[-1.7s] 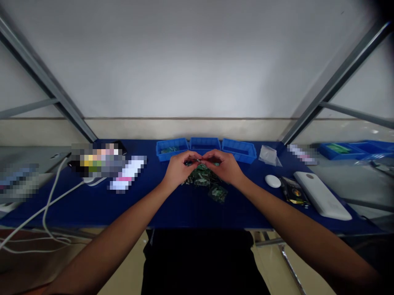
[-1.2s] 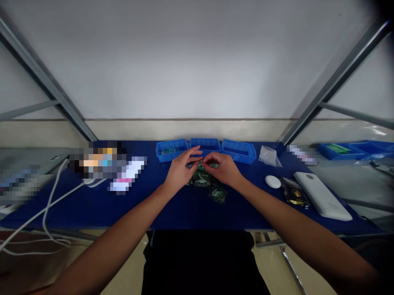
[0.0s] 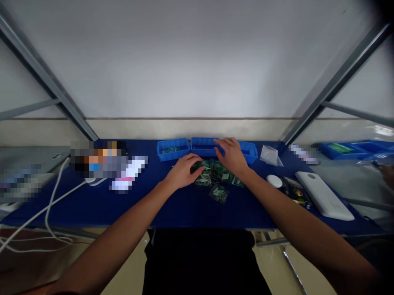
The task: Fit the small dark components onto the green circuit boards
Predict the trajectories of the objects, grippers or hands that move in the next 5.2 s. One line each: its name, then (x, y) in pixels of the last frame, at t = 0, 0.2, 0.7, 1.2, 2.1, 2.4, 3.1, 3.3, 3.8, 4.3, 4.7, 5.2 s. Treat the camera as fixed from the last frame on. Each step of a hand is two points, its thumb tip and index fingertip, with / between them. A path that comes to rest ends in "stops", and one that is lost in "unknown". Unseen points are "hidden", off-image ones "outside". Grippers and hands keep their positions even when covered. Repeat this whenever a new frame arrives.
right hand: (217, 148)/(212, 143) (214, 154)/(208, 148) (209, 170)/(206, 172) (215, 175)/(213, 174) (207, 163)/(207, 163) (205, 166)/(203, 164) (207, 164)/(205, 164) (208, 164)/(204, 157) (207, 161)/(206, 160) (207, 161)/(204, 157) (207, 162)/(201, 161) (212, 161)/(202, 154)

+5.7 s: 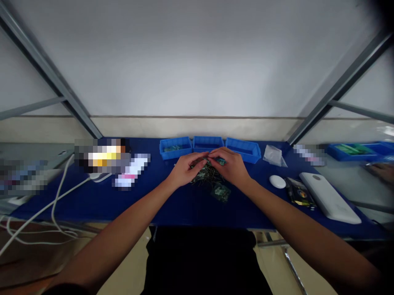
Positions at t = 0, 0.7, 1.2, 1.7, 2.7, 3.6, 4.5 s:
small dark component: (207, 157) (208, 156) (232, 142) hidden hidden hidden hidden
left hand: (206, 163)/(210, 154) (204, 160)/(206, 158) (198, 154)/(200, 149) (198, 157)/(201, 156) (203, 161)/(207, 157) (204, 159)/(209, 152) (205, 160)/(206, 156)
right hand: (211, 159)/(209, 158) (212, 157)/(210, 157) (234, 144)/(232, 143) (216, 178)/(212, 169) (218, 156)/(216, 155) (216, 159)/(207, 152) (213, 161)/(205, 158)

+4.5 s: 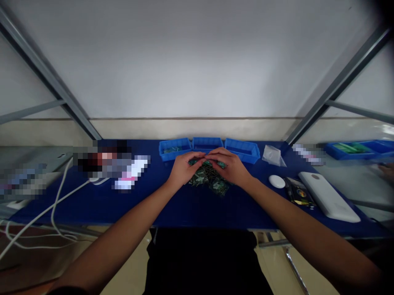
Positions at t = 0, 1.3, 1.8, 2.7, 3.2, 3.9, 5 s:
small dark component: (206, 157) (206, 158) (204, 158) (210, 155) (235, 142) hidden hidden
left hand: (204, 161)/(205, 157) (204, 162)/(210, 158) (204, 161)/(204, 157) (203, 157)/(202, 154) (198, 155)/(199, 152) (198, 155)/(199, 153) (204, 161)/(203, 147)
right hand: (212, 162)/(204, 159) (212, 160)/(209, 158) (210, 163)/(203, 160) (215, 159)/(213, 151) (237, 146)/(235, 144) (211, 168)/(207, 169) (215, 154)/(214, 149)

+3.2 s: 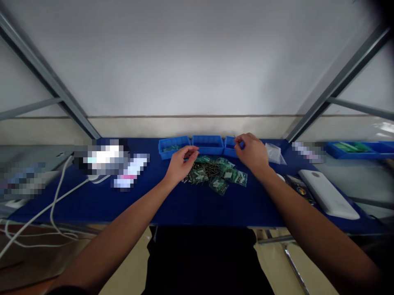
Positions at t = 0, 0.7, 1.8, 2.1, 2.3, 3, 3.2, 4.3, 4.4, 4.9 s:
green circuit board in clear bag: hidden hidden (209, 152) (206, 152) (207, 154) (205, 153) (206, 150) (217, 146) (215, 149) (201, 152)
left hand: (198, 153)/(199, 150) (197, 153)/(199, 151) (204, 159)/(202, 146) (203, 158)/(202, 153) (206, 160)/(204, 155) (206, 159)/(204, 147) (204, 156)/(202, 147) (206, 160)/(205, 150) (207, 161)/(208, 150) (202, 156)/(206, 151)
right hand: (237, 144)/(235, 142) (211, 166)/(207, 167) (215, 152)/(214, 147) (210, 159)/(210, 149) (210, 161)/(210, 155) (210, 159)/(211, 154) (211, 156)/(212, 151) (213, 152)/(218, 149) (213, 153)/(216, 150) (209, 158)/(207, 150)

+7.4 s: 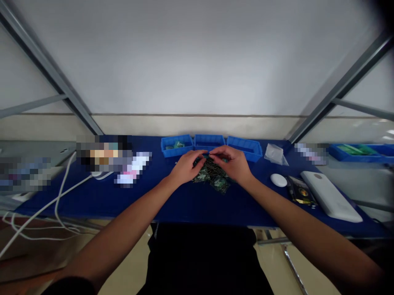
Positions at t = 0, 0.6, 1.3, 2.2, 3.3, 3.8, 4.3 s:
right hand: (212, 156)/(211, 154) (211, 160)/(208, 156) (213, 163)/(208, 157) (209, 164)/(206, 163) (214, 159)/(209, 154) (210, 164)/(205, 160) (213, 158)/(208, 157)

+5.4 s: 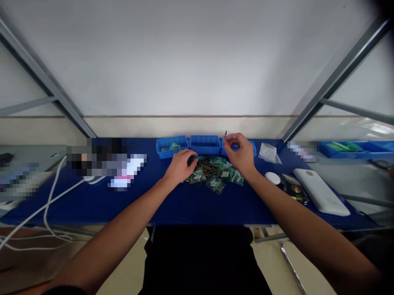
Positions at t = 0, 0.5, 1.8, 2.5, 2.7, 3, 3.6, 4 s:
left hand: (196, 159)/(198, 157) (197, 161)/(199, 159) (195, 161)/(195, 156) (204, 162)/(197, 149) (200, 159)/(199, 154) (202, 158)/(199, 153) stops
right hand: (224, 144)/(224, 141) (230, 143)/(227, 141) (208, 164)/(205, 165) (205, 161)/(204, 154) (205, 160)/(205, 155) (204, 162)/(207, 156) (208, 156)/(209, 153) (205, 159)/(208, 144)

